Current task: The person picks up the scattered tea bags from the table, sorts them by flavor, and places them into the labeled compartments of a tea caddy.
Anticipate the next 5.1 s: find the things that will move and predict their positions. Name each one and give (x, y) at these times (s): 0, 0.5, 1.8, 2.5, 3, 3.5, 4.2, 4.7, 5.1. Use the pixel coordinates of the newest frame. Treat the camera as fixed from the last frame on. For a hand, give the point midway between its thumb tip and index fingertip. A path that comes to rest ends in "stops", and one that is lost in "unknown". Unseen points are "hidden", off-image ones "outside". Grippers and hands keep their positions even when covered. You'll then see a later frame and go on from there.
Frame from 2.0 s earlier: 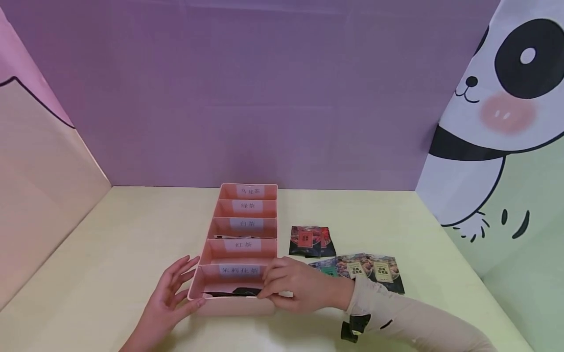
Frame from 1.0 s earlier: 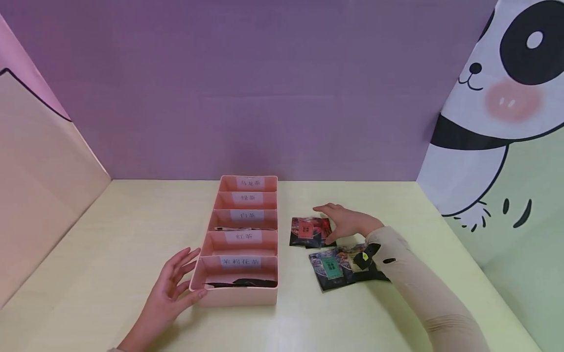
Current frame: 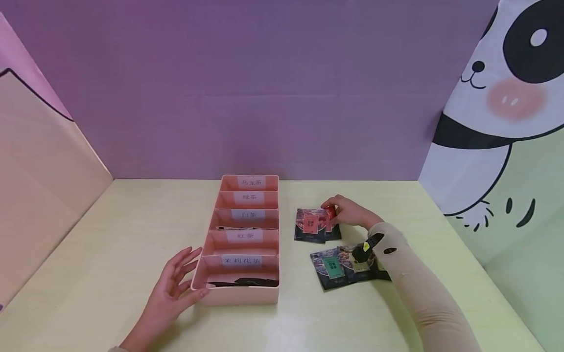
black tea bag with red label and red artwork: (330, 223) (333, 220) (330, 196) (296, 201) (269, 212) (245, 238) (229, 252) stops
right hand: (317, 215) (325, 209) (329, 186) (296, 191) (271, 201) (247, 226) (237, 253) (237, 253) (251, 245)

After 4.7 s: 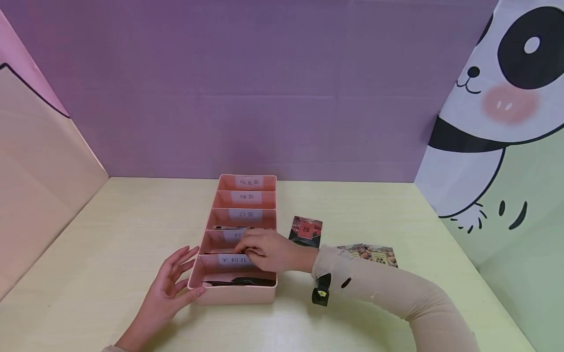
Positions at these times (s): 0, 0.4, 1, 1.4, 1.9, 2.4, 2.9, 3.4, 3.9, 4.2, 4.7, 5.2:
black tea bag with red label: (306, 231) (306, 231) (306, 231) (306, 231) (305, 230) (307, 226) (308, 224) (309, 218) (303, 210) (296, 204) (273, 213) (258, 224)
right hand: (234, 252) (248, 245) (281, 217) (292, 214) (298, 220) (300, 219) (307, 213) (308, 206) (303, 199) (298, 194) (277, 201) (265, 214)

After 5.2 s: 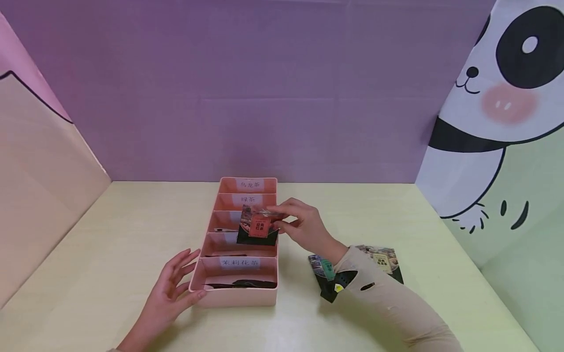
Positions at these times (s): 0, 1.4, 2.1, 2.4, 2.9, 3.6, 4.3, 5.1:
black tea bag with red label: (258, 226) (243, 253) stops
right hand: (265, 216) (259, 254) (269, 255) (286, 253) (317, 242) (347, 244) (369, 256) (377, 248)

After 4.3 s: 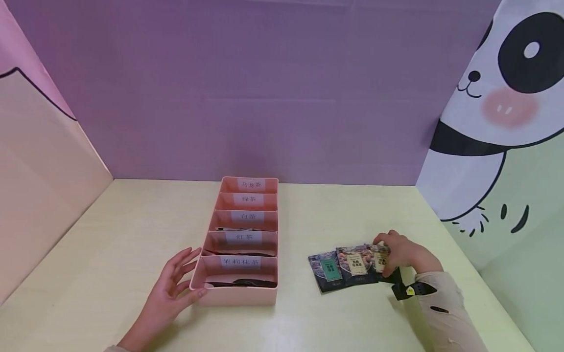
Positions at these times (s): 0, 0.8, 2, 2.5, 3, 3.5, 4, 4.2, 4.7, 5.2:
black tea bag with pale yellow label: (382, 263) (385, 260) (378, 236) (373, 232) (371, 229) (370, 224) (361, 216) (357, 213) (342, 208) (316, 187)
right hand: (369, 257) (377, 249) (377, 224) (373, 218) (372, 218) (373, 213) (367, 206) (363, 203) (348, 199) (322, 180)

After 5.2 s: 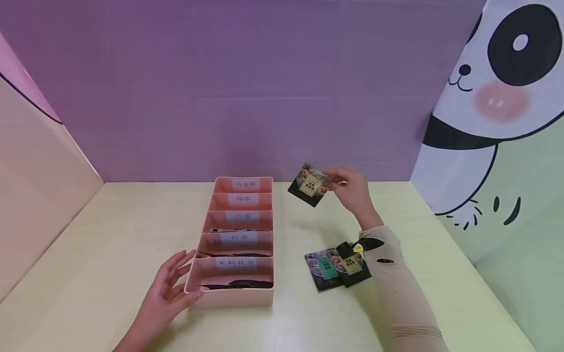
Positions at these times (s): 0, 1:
black tea bag with pale yellow label: (309, 185) (243, 185)
right hand: (317, 178) (248, 176)

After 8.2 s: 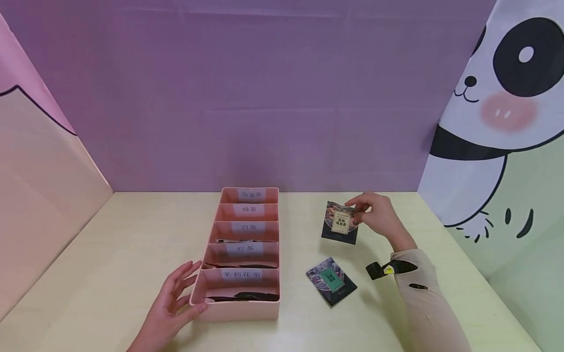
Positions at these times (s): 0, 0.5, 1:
black tea bag with pale yellow label: (340, 223) (316, 199) (291, 186)
right hand: (343, 209) (319, 188) (292, 177)

